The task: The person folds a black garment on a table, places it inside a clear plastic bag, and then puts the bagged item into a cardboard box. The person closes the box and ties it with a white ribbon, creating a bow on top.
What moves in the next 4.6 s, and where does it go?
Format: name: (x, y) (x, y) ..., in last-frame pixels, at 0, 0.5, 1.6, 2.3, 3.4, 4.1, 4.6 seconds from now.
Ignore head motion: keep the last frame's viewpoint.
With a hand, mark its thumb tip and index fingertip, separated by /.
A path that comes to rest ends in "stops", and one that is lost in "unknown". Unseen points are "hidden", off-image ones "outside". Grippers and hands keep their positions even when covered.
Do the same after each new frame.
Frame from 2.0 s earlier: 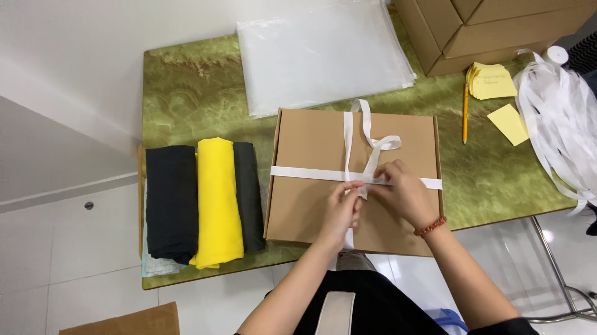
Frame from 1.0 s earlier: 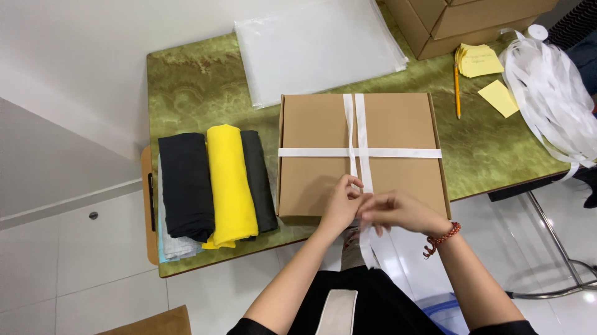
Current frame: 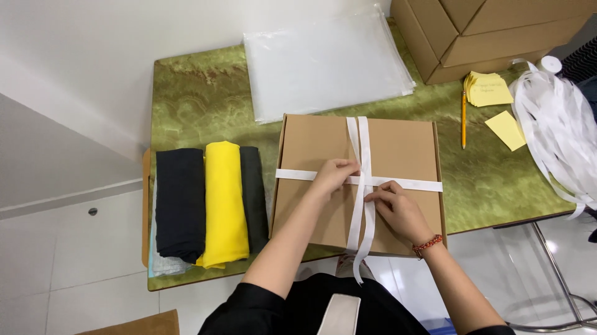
white ribbon: (363, 181) (366, 183) (358, 184) (354, 183) (350, 180) (361, 186) (360, 182)
left hand: (362, 168)/(359, 166) (365, 182)/(363, 187) (369, 164)/(372, 163) (328, 183)/(331, 184) (342, 172)/(339, 171) (364, 175)/(345, 151) (348, 160)/(348, 163)
right hand: (377, 204)/(368, 201) (371, 200)/(365, 200) (365, 125)/(350, 130) (343, 193)/(344, 200) (343, 184)/(343, 192) (353, 99)/(350, 102) (375, 67)/(359, 87)

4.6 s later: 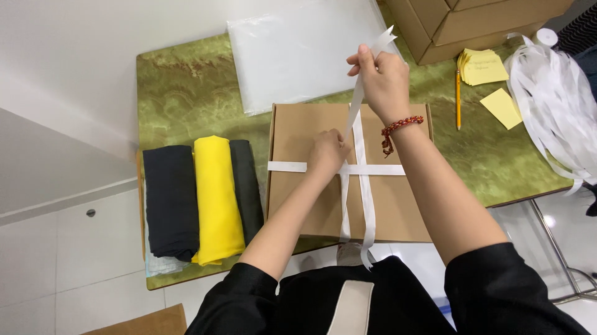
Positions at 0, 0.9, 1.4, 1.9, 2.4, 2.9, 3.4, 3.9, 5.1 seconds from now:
left hand: (340, 146)/(341, 149) (356, 135)/(352, 139) (346, 128)/(346, 135) (358, 137)/(364, 146) (359, 151)/(361, 168) (360, 177)/(357, 166) (332, 178)/(333, 164) (338, 175)/(333, 170) (335, 133)/(332, 142)
right hand: (362, 46)/(347, 69) (341, 185)/(338, 182) (370, 215)/(365, 187) (334, 197)/(329, 192) (334, 195)/(329, 187) (348, 135)/(351, 134) (403, 207)/(429, 183) (360, 171)/(364, 171) (374, 159)/(370, 173)

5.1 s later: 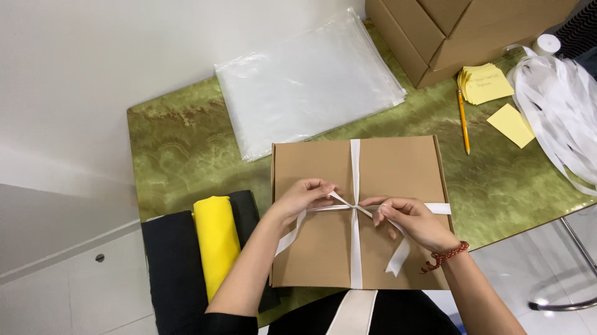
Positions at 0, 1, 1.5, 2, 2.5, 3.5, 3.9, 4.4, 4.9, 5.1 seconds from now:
left hand: (336, 184)/(335, 191) (357, 208)/(367, 194) (363, 204)/(370, 196) (358, 200)/(358, 187) (355, 210)/(361, 206) (351, 215)/(363, 209) (350, 216)/(362, 211) (349, 210)/(363, 204) (350, 206)/(359, 205) (347, 205)/(353, 206)
right hand: (382, 207)/(379, 223) (363, 209)/(350, 201) (363, 214)/(355, 203) (360, 211)/(359, 209) (365, 206)/(361, 208) (361, 206)/(357, 207) (365, 206)/(360, 207) (367, 207)/(362, 209) (368, 207)/(364, 204) (378, 204)/(374, 203)

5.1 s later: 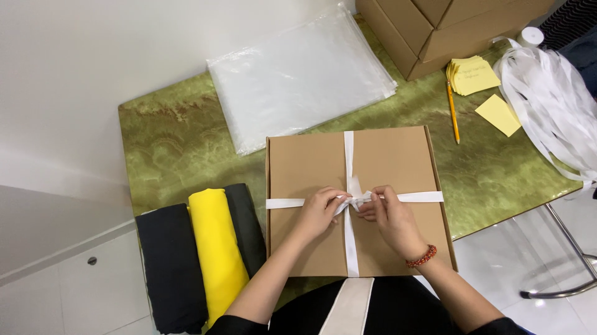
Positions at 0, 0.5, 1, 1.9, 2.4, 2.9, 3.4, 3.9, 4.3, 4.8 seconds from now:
left hand: (344, 198)/(350, 199) (320, 194)/(324, 194) (345, 211)/(338, 187) (340, 202)/(341, 202) (338, 198)/(334, 185) (336, 218)/(337, 211) (345, 197)/(347, 188) (346, 200)/(342, 196) (345, 201)/(339, 192) (327, 216)/(323, 209)
right hand: (374, 196)/(370, 195) (387, 196)/(384, 198) (377, 190)/(381, 178) (362, 225)/(361, 208) (350, 203)/(351, 200) (349, 197)/(351, 196) (351, 196)/(350, 193) (362, 207)/(361, 202) (359, 220)/(363, 208) (351, 206)/(354, 197)

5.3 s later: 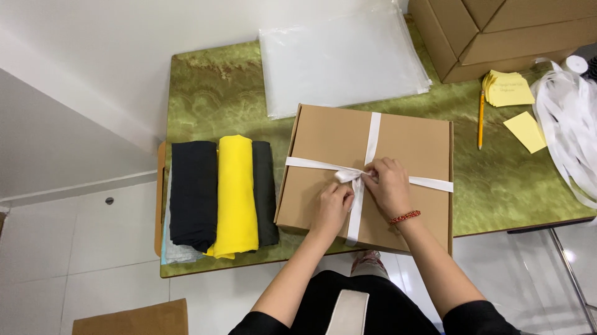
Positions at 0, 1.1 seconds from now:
left hand: (352, 198)/(351, 196) (339, 178)/(339, 174)
right hand: (363, 177)/(367, 171) (377, 178)/(389, 167)

